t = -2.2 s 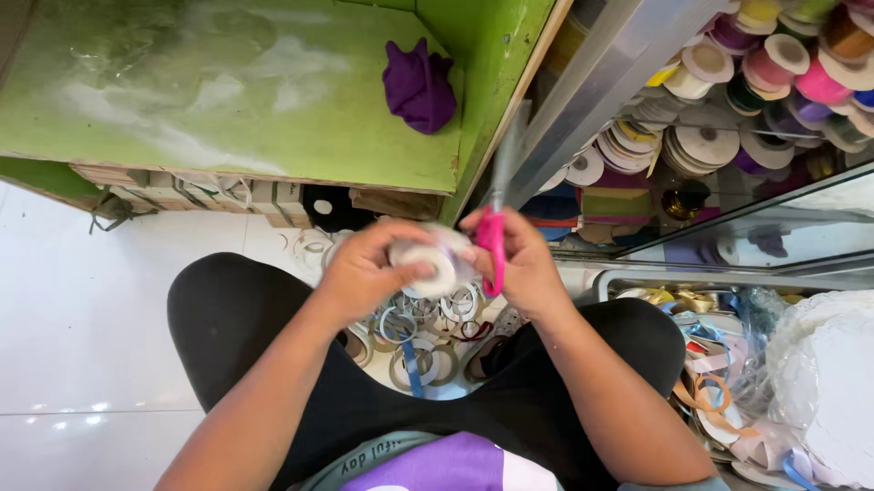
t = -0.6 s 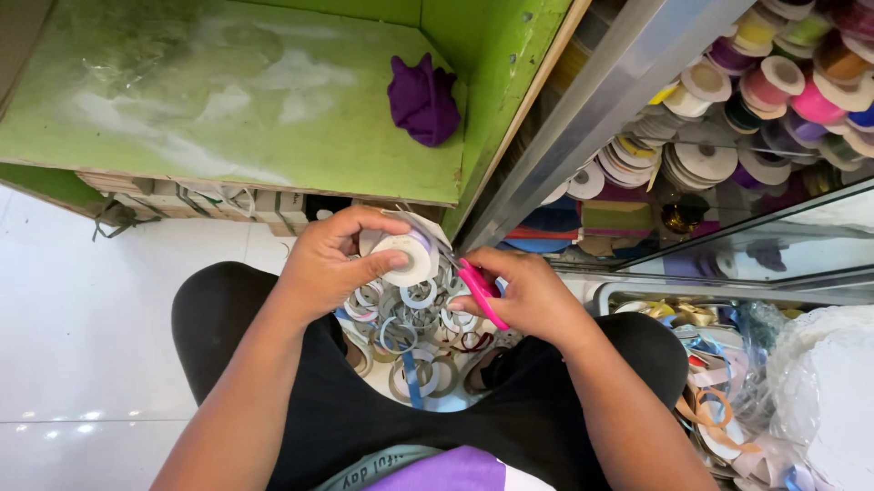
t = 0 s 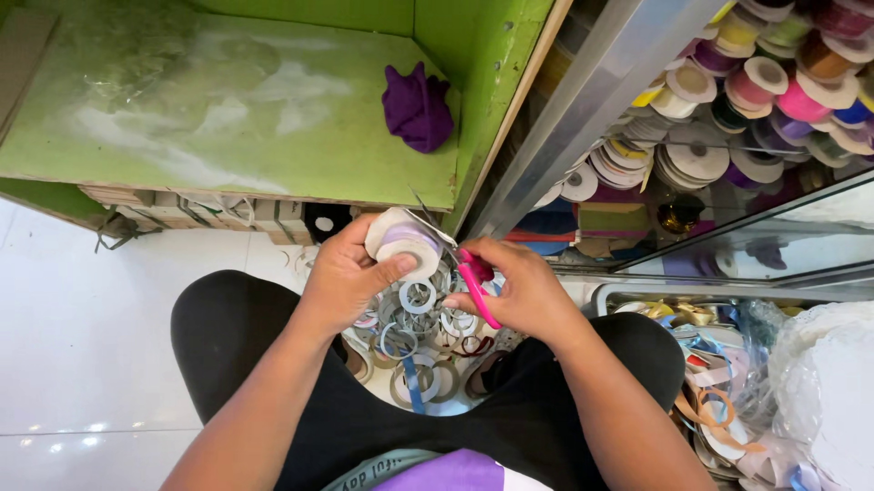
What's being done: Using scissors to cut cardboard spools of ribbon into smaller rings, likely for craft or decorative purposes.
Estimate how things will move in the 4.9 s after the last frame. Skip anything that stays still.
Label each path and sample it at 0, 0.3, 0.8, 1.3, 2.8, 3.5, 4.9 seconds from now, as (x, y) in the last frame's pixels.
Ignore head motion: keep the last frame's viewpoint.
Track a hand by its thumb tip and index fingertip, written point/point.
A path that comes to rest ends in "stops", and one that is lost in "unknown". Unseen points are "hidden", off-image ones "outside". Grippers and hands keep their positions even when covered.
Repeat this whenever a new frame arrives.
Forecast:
small lavender ribbon spool: (406, 247) (402, 246) (405, 263) (426, 225) (416, 240) (425, 223) (414, 252)
pink-handled scissors: (457, 256) (459, 258) (463, 266) (482, 250) (470, 247) (479, 249) (469, 251)
left hand: (416, 265)/(404, 224) (410, 265)/(404, 222) (407, 280)/(416, 249) (408, 245)/(417, 200) (421, 251)/(420, 220) (419, 249)/(424, 208) (419, 264)/(429, 235)
right hand: (447, 304)/(458, 259) (453, 303)/(463, 265) (457, 312)/(462, 268) (458, 288)/(470, 247) (456, 296)/(471, 253) (457, 285)/(470, 249) (456, 294)/(470, 253)

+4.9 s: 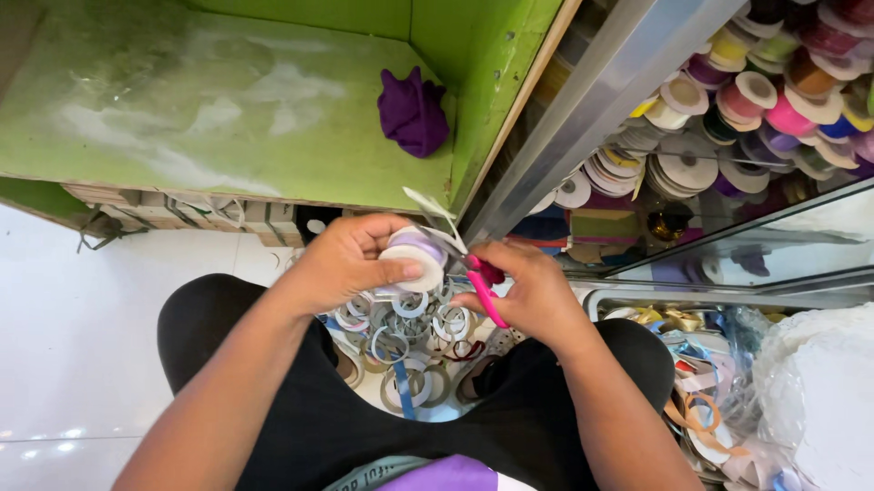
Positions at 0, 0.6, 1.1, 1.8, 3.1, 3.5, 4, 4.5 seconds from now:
small lavender ribbon spool: (414, 259) (399, 278) (334, 199) (466, 241) (749, 188) (798, 82) (779, 91) (765, 87)
pink-handled scissors: (468, 259) (459, 282) (384, 185) (361, 181) stops
left hand: (419, 272)/(429, 242) (401, 297)/(415, 265) (326, 203)/(327, 172) (460, 249)/(455, 216) (745, 212)/(752, 171) (727, 148)/(767, 99) (727, 152)/(757, 108) (626, 272)/(663, 250)
right hand: (454, 302)/(469, 261) (451, 320)/(458, 284) (397, 212)/(399, 165) (544, 228)/(536, 215) (799, 209)/(839, 178) (805, 107)/(823, 95) (787, 117)/(799, 104) (700, 260)/(704, 242)

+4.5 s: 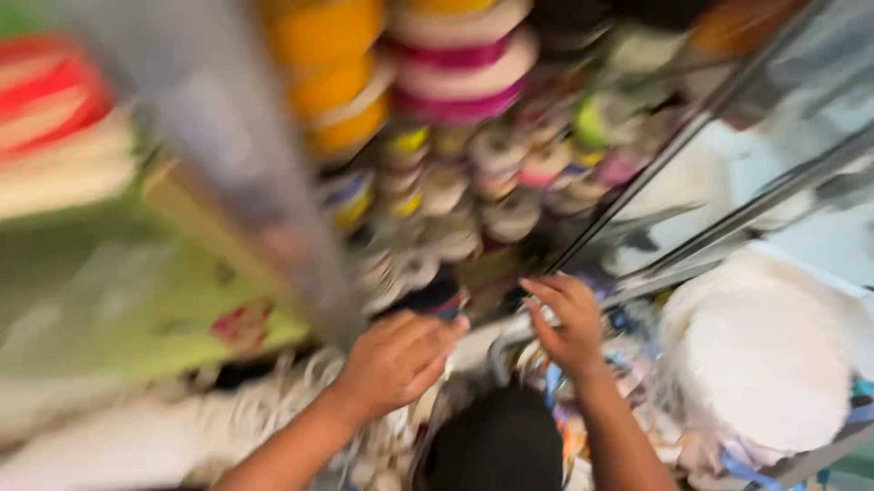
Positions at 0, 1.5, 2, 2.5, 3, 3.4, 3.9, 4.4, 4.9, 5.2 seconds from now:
orange ribbon spool with yellow backing: hidden (559, 439) (565, 448) outside (651, 429) (228, 390) (210, 348) (249, 354) (226, 357) (165, 339)
left hand: (447, 351)/(465, 322) (264, 421)/(271, 404) (264, 439)/(270, 416) (350, 477)/(370, 448) (372, 490)/(383, 450) (233, 436)/(190, 375) (172, 365)/(188, 341) (193, 380)/(190, 330) (189, 394)/(176, 344) (129, 372)/(102, 348)
right hand: (528, 300)/(524, 283) (587, 443)/(597, 446) (559, 468)/(567, 437) outside/(674, 463) (748, 469)/(653, 369) (175, 461)/(230, 318) (216, 362)/(215, 301) (237, 372)/(239, 314) (234, 401)/(228, 329) (266, 419)/(273, 398)

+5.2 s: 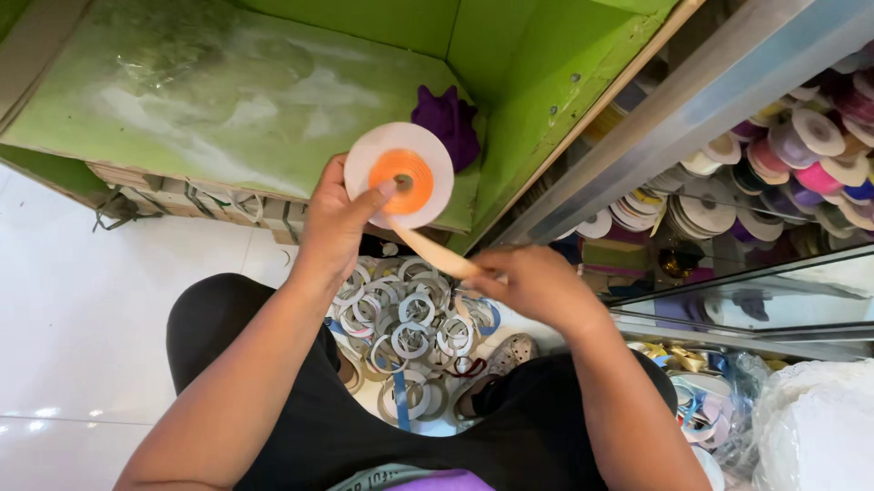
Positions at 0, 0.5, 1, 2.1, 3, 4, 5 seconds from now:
orange ribbon spool with yellow backing: (400, 177) (439, 263) (460, 259) (453, 249) (467, 233) (471, 266) (464, 248)
left hand: (393, 189)/(371, 159) (438, 279)/(458, 216) (451, 271)/(462, 235) (442, 269)/(454, 228) (444, 258)/(455, 215) (448, 279)/(461, 245) (442, 273)/(456, 233)
right hand: (468, 284)/(466, 271) (458, 302)/(448, 241) (464, 283)/(463, 251) (467, 277)/(459, 238) (467, 262)/(467, 234) (474, 292)/(472, 266) (474, 263)/(470, 237)

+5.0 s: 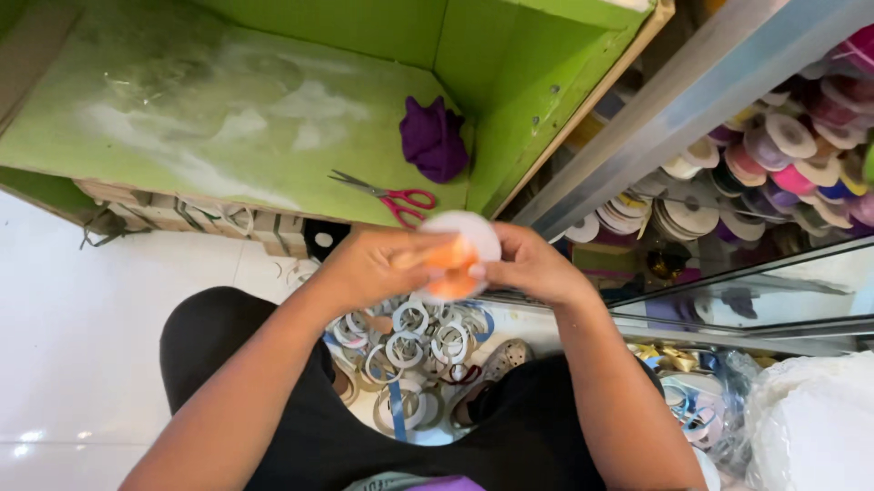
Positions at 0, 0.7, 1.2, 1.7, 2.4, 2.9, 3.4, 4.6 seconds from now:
orange ribbon spool with yellow backing: (455, 256) (456, 248) (456, 261) (451, 263) (450, 235) (444, 246) (463, 202) (391, 180)
left hand: (434, 281)/(446, 242) (439, 270)/(444, 227) (440, 281)/(451, 243) (438, 285)/(446, 246) (436, 256)/(438, 208) (433, 269)/(436, 221) (422, 228)/(430, 205) (373, 187)/(357, 204)
right hand: (465, 271)/(461, 245) (455, 287)/(456, 252) (457, 288)/(455, 257) (455, 292)/(452, 259) (459, 260)/(459, 237) (445, 281)/(446, 256) (474, 213)/(461, 211) (380, 287)/(400, 250)

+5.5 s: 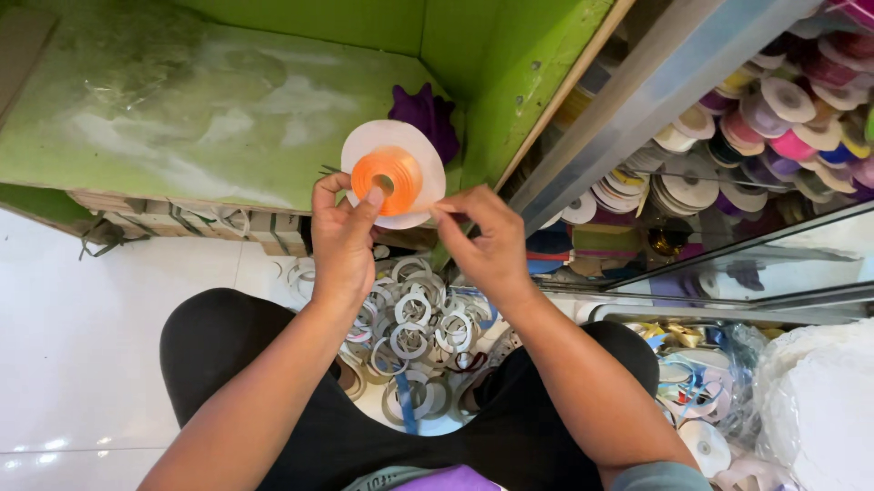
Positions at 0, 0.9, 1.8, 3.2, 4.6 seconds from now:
orange ribbon spool with yellow backing: (391, 176) (439, 220) (444, 236) (431, 222) (377, 226)
left hand: (370, 193)/(347, 189) (437, 249)/(428, 189) (426, 248)/(436, 240) (415, 235)/(426, 211) (375, 258)/(371, 214)
right hand: (435, 214)/(435, 208) (465, 207)/(461, 206) (448, 225)/(453, 201) (432, 247)/(441, 209) (394, 257)/(396, 220)

